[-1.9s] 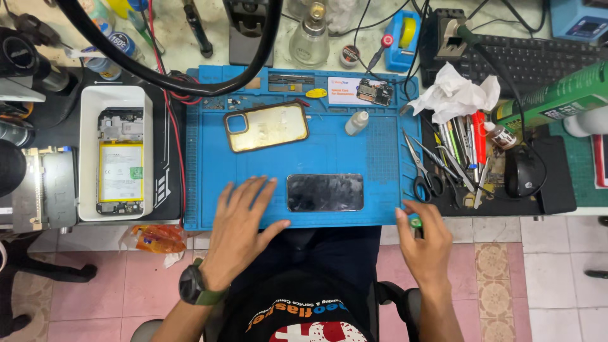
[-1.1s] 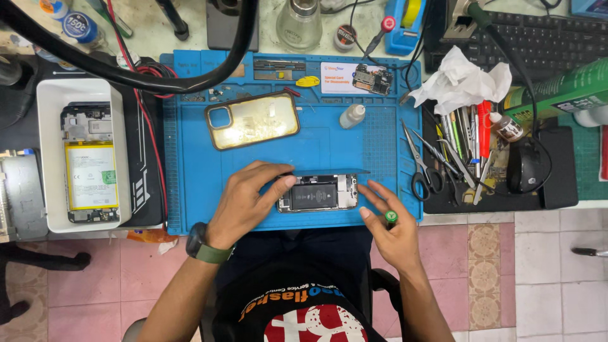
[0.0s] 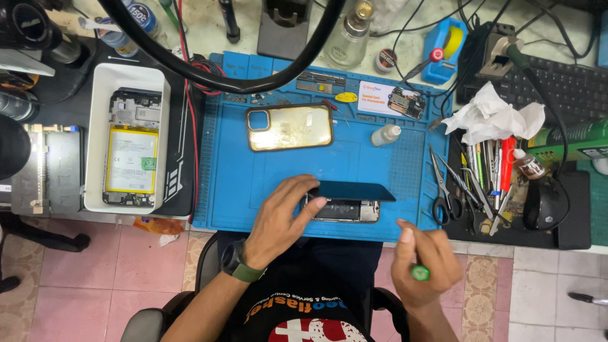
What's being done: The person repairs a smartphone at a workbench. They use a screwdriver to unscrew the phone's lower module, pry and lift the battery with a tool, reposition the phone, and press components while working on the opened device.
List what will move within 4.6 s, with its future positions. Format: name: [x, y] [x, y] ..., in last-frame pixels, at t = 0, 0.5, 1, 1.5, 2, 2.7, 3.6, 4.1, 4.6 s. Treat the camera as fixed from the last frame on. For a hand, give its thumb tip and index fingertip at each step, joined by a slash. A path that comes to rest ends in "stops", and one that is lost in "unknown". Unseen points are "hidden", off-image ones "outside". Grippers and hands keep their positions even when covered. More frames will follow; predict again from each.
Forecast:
black smartphone: [344, 203] [336, 198] [344, 187] stops
green-capped precision screwdriver: [418, 266] [336, 148] [315, 118] [314, 114] [309, 113] [373, 134] [393, 171] [425, 176] [419, 180]
small clear plastic bag: hidden hidden hidden hidden hidden [334, 135] [366, 174] [393, 166] [386, 170]
small silver metal plate: hidden hidden hidden hidden hidden hidden [371, 167] [399, 162] [391, 168]
left hand: [323, 201]/[316, 185] [314, 223]/[315, 189] [298, 142]/[292, 135] [294, 135]/[291, 126] [292, 130]/[292, 112] [328, 136]/[334, 125] [362, 172]/[360, 169] [351, 159]/[352, 158] [348, 161]/[356, 158]
right hand: [407, 223]/[403, 217] [326, 143]/[324, 130] [308, 123]/[308, 114] [307, 121]/[309, 111] [304, 115]/[303, 112] [341, 135]/[345, 133] [370, 166]/[375, 162] [400, 161]/[399, 158] [393, 167]/[393, 163]

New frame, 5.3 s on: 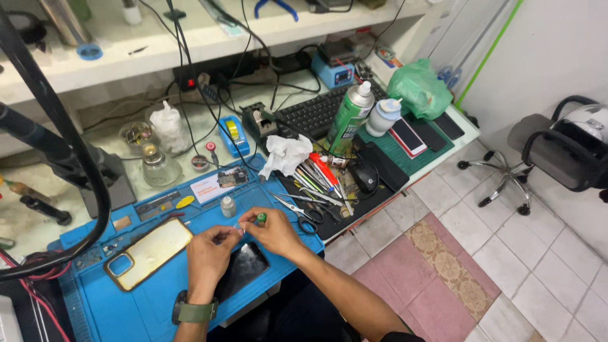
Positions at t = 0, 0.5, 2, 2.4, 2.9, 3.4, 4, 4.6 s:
green-capped precision screwdriver: [260, 219] [246, 206] [250, 195] [248, 194] [250, 188] [268, 190] [275, 187] [269, 194]
small clear plastic bag: [238, 229] [230, 224] [230, 215] [228, 212] [229, 208] hidden hidden hidden
left hand: [243, 223]/[237, 223] [230, 217]/[224, 217] [229, 204]/[226, 202] [223, 198]/[210, 189] [226, 209]/[224, 202] [191, 225]/[187, 216] [213, 204]/[218, 188] [214, 204]/[216, 185]
right hand: [239, 222]/[237, 220] [224, 210]/[225, 208] [230, 207]/[229, 204] [226, 206]/[223, 202] [227, 206]/[224, 201] [249, 201]/[245, 198] [256, 195]/[252, 192] [253, 200]/[250, 196]

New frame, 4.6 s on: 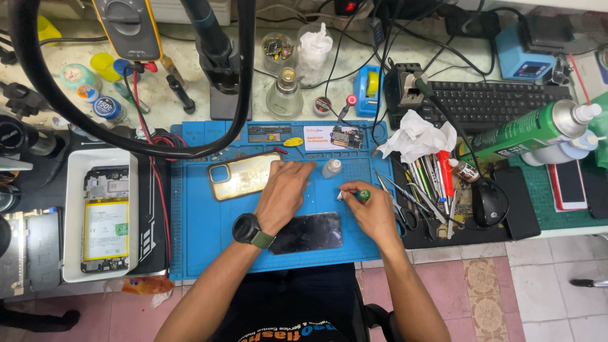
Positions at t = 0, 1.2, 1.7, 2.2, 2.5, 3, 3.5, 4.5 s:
green-capped precision screwdriver: [363, 195] [374, 213] [350, 198] [397, 199] [411, 215] [374, 225] [324, 231] [337, 229]
small silver metal plate: [340, 196] [329, 197] [332, 196] [332, 203] [333, 208] [333, 217] [301, 227] [316, 225]
left hand: [305, 182]/[316, 165] [291, 258]/[298, 215] [292, 243]/[287, 226] [281, 219]/[284, 207] [281, 218]/[289, 201] [289, 220]/[292, 193] [285, 222]/[287, 197] [288, 228]/[294, 200]
right hand: [343, 193]/[341, 186] [354, 199]/[353, 191] [333, 200]/[335, 190] [373, 193]/[377, 192] [379, 200]/[386, 197] [341, 218]/[341, 203] [304, 227]/[304, 218] [321, 226]/[322, 222]

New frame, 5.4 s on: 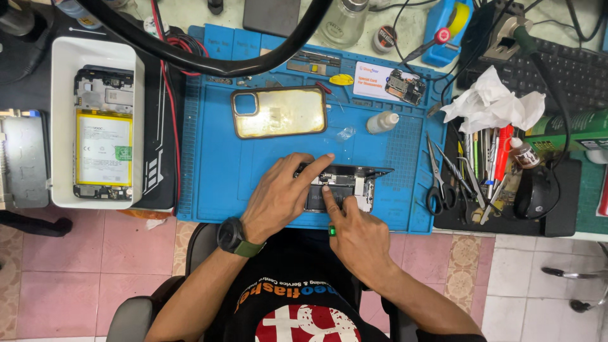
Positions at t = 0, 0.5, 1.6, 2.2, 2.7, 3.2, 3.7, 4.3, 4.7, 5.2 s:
green-capped precision screwdriver: [333, 231] [337, 232] [341, 231] [356, 221] [347, 226] [355, 228] [349, 222] [369, 224] [369, 205] [368, 212]
left hand: [306, 182]/[328, 154] [307, 183]/[331, 151] [310, 176]/[327, 149] [310, 177]/[328, 150] [312, 176]/[329, 149] [311, 176]/[329, 150] [310, 179]/[329, 156] [311, 182]/[334, 159] [308, 189]/[336, 164] [316, 185]/[334, 159]
right hand: [337, 226]/[325, 190] [339, 225]/[329, 189] [340, 227]/[330, 187] [351, 217]/[332, 185] [345, 218]/[331, 185] [351, 218]/[334, 184] [348, 217]/[333, 180] [364, 215]/[350, 179] [347, 192]/[345, 182] [347, 196]/[350, 185]

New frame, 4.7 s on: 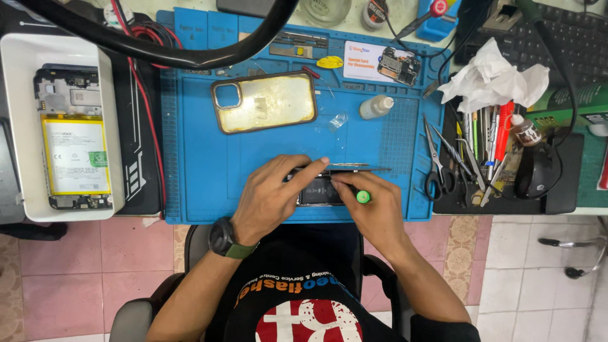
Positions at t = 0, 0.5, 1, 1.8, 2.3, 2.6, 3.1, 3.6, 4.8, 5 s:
green-capped precision screwdriver: [362, 197] [361, 204] [358, 209] [368, 208] [363, 201] [367, 202] [368, 204] [358, 213] stops
small silver metal plate: hidden hidden [332, 186] [327, 177] stops
left hand: [297, 184]/[324, 157] [305, 179]/[322, 151] [305, 179]/[322, 151] [309, 177]/[322, 148] [310, 175]/[322, 146] [312, 172]/[322, 143] [317, 176]/[322, 147] [316, 174]/[320, 144] [315, 174]/[320, 150] [317, 175]/[319, 150]
right hand: [338, 184]/[336, 173] [338, 188]/[342, 177] [339, 189]/[339, 180] [350, 202]/[342, 190] [339, 188]/[329, 169] [344, 190]/[330, 171] [339, 192]/[329, 172] [332, 194]/[326, 173] stops

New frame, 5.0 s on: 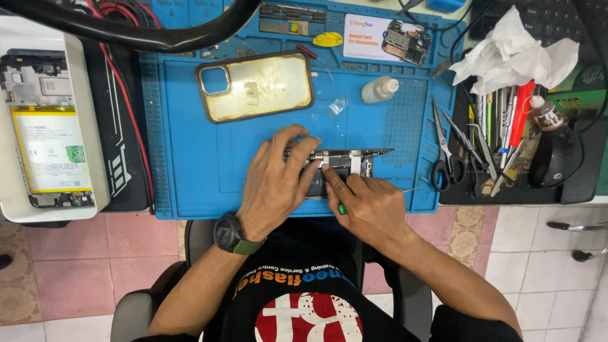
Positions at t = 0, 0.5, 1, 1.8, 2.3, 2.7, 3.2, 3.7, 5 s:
green-capped precision screwdriver: [361, 204] [361, 206] [344, 205] [345, 207] [481, 180] [443, 135] [392, 117] [426, 138] [369, 196]
right hand: [333, 186]/[324, 167] [334, 187]/[327, 166] [333, 181]/[330, 165] [330, 190]/[325, 163] [506, 167]/[483, 138] [442, 128]/[484, 112] [389, 114]/[408, 93] [427, 134]/[454, 118] [362, 195]/[385, 198]

